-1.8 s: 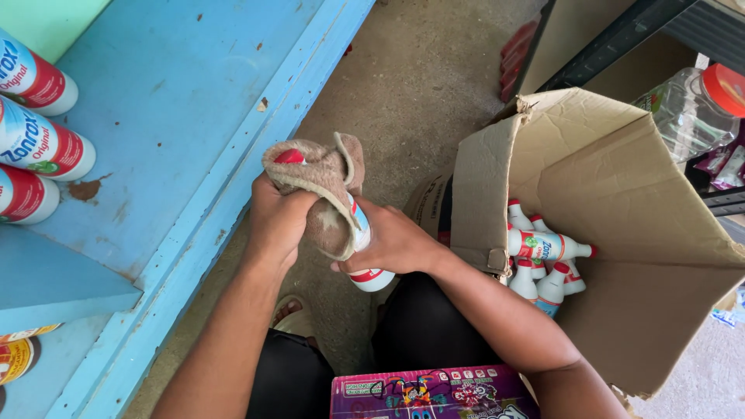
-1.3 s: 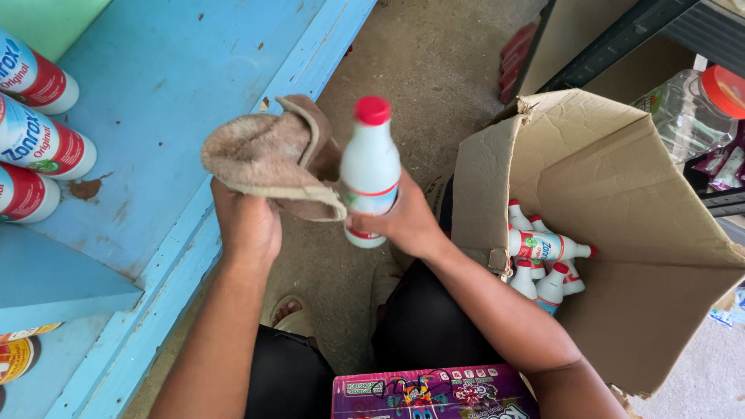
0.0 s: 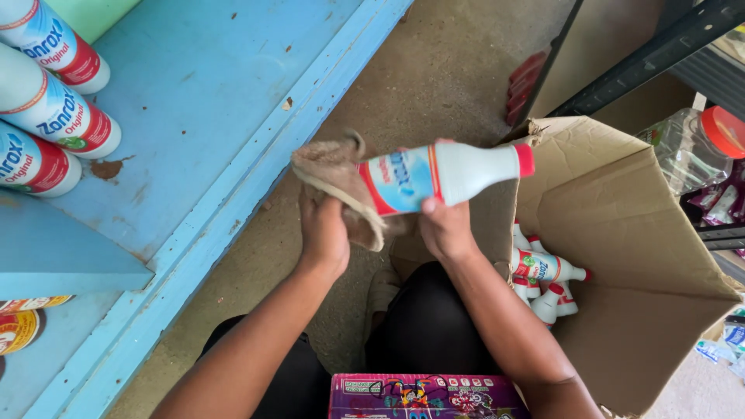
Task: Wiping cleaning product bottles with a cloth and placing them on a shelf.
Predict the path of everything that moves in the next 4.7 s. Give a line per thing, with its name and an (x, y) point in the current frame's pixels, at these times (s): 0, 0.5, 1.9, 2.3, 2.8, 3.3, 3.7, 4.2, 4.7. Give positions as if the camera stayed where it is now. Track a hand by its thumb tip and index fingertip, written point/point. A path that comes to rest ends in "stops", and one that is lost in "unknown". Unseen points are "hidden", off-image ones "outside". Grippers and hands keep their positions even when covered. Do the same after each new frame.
brown cleaning cloth: (338, 186) (350, 208) (376, 231) (367, 220) (350, 192) (373, 215) (377, 155) (391, 206) (366, 173)
white Zonrox bottle with red cap: (436, 177) (425, 174) (436, 165) (426, 177) (428, 196) (437, 171) (447, 153) (449, 145) (414, 162)
left hand: (342, 182)/(346, 164) (325, 171)/(350, 168) (352, 186)/(374, 198) (358, 186)/(376, 196) (351, 178)/(373, 178) (369, 189)/(385, 193) (406, 218)/(392, 164) (420, 231)/(379, 164) (400, 218)/(362, 138)
right hand: (428, 199)/(429, 149) (393, 210)/(391, 184) (376, 211)/(396, 169) (371, 214)/(393, 166) (373, 240)/(401, 168) (384, 211)/(405, 157) (427, 174)/(404, 162) (412, 194)/(405, 170) (396, 210)/(394, 176)

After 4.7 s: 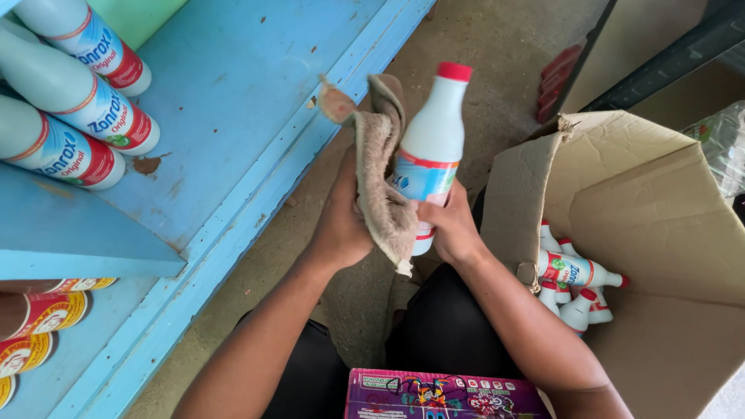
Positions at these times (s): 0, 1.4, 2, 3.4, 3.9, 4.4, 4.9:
brown cleaning cloth: (378, 169) (332, 162) (339, 164) (359, 161) (327, 139) (385, 169) (377, 175)
white Zonrox bottle with red cap: (428, 157) (367, 194) (369, 215) (385, 207) (398, 189) (406, 194) (404, 191)
left hand: (413, 214)/(375, 133) (332, 158)/(330, 145) (325, 163)/(329, 142) (344, 163)/(351, 150) (279, 162)/(302, 164) (363, 188)/(372, 177) (375, 193)/(381, 170)
right hand: (409, 206)/(408, 172) (369, 240)/(379, 173) (366, 256)/(369, 197) (382, 234)/(386, 177) (380, 211)/(401, 162) (391, 216)/(391, 180) (385, 210)/(399, 169)

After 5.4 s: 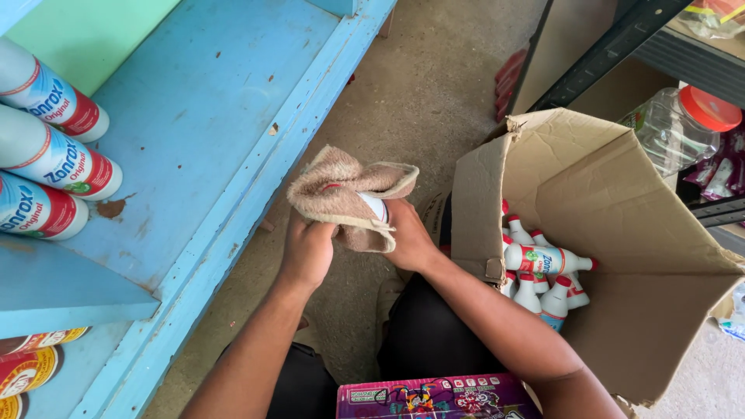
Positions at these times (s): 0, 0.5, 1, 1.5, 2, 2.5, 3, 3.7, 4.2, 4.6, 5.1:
brown cleaning cloth: (343, 196) (335, 193) (344, 196) (325, 195) (360, 211) (320, 200) (332, 272) (367, 274) (363, 279) stops
white Zonrox bottle with red cap: (370, 207) (366, 208) (369, 216) (362, 224) (351, 277) (351, 252) (388, 210) (384, 192) (373, 198) (363, 204) (364, 203)
left hand: (338, 208)/(347, 195) (330, 200)/(341, 192) (326, 201)/(333, 193) (327, 186)/(352, 189) (362, 208)/(367, 207) (334, 212)/(318, 186) (354, 225)/(361, 208) (328, 204)/(321, 178) (329, 198)/(324, 179) (330, 192)/(330, 179) (328, 188)/(329, 178)
right hand: (360, 237)/(358, 207) (356, 236)/(361, 194) (359, 254)/(359, 206) (357, 276)/(348, 222) (360, 319)/(334, 265) (354, 303)/(335, 248) (384, 263)/(358, 201) (369, 234)/(365, 198) (359, 243)/(352, 207) (351, 249)/(345, 213) (351, 249)/(347, 214)

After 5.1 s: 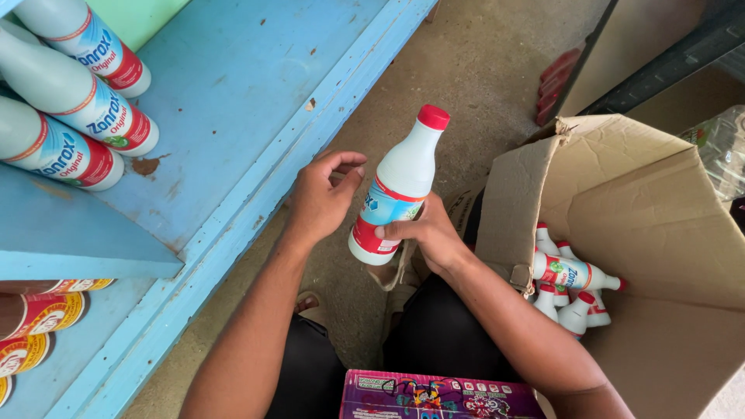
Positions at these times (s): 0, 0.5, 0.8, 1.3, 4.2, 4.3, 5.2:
brown cleaning cloth: (391, 270) (391, 269) (392, 275) (362, 266) (346, 253) stops
white Zonrox bottle with red cap: (397, 190) (398, 190) (397, 191) (390, 209) hidden hidden (134, 85)
left hand: (361, 171)/(363, 161) (356, 173)/(365, 166) (357, 174)/(370, 166) (349, 160)/(365, 141) unknown
right hand: (379, 235)/(379, 200) (379, 236)/(378, 200) (376, 228)/(382, 194) (417, 214)/(373, 199) (343, 255)/(341, 219) (345, 252)/(341, 222) (358, 238)/(357, 223)

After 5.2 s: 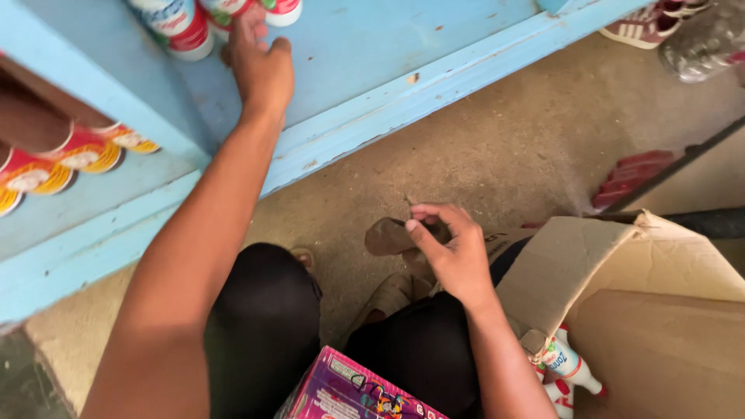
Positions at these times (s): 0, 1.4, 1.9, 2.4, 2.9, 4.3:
brown cleaning cloth: (392, 237) (438, 212) (419, 207) (416, 164) (402, 171) (413, 183)
left hand: (280, 44)/(264, 14) (411, 152)/(411, 149) (398, 147)/(410, 138) (400, 125)/(434, 129) (394, 135)/(415, 131) (406, 141)/(430, 142)
right hand: (410, 226)/(415, 211) (430, 234)/(431, 226) (432, 248)/(426, 203) (449, 227)/(459, 203) (600, 284)/(592, 285) (550, 285)/(563, 287)

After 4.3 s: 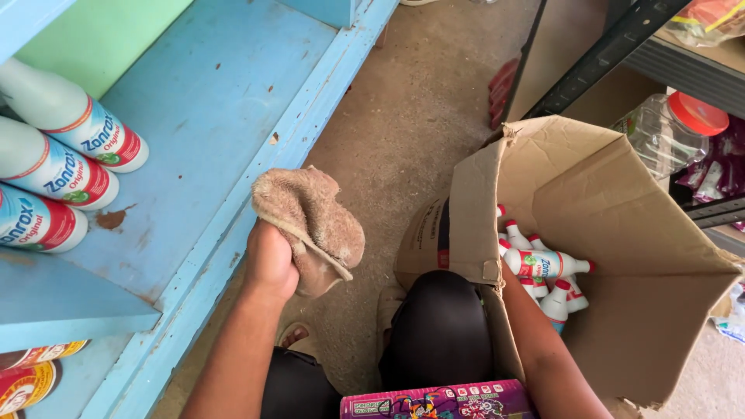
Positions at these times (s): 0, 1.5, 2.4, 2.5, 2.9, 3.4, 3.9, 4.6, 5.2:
brown cleaning cloth: (310, 223) (319, 271) (308, 239) (313, 240) (301, 229) (304, 243) (284, 225) (288, 237) (291, 238)
white Zonrox bottle with red cap: hidden (301, 217) (346, 248) (344, 247) (341, 232) (350, 251) (321, 237) (329, 252) (335, 258)
left hand: (279, 197)/(302, 183) (269, 209)/(284, 196) (325, 227)/(321, 202) (322, 225)/(324, 205) (337, 215)/(332, 208) (306, 247)/(313, 198) (256, 187)/(253, 176) (261, 195)/(259, 186) (266, 202)/(265, 191)
right hand: (493, 217)/(504, 212) (307, 257)/(309, 194) (363, 278)/(335, 250) (364, 277)/(333, 259) (347, 273)/(348, 228) (393, 267)/(347, 254) (332, 268)/(325, 219) (337, 289)/(323, 231) (342, 297)/(321, 244)

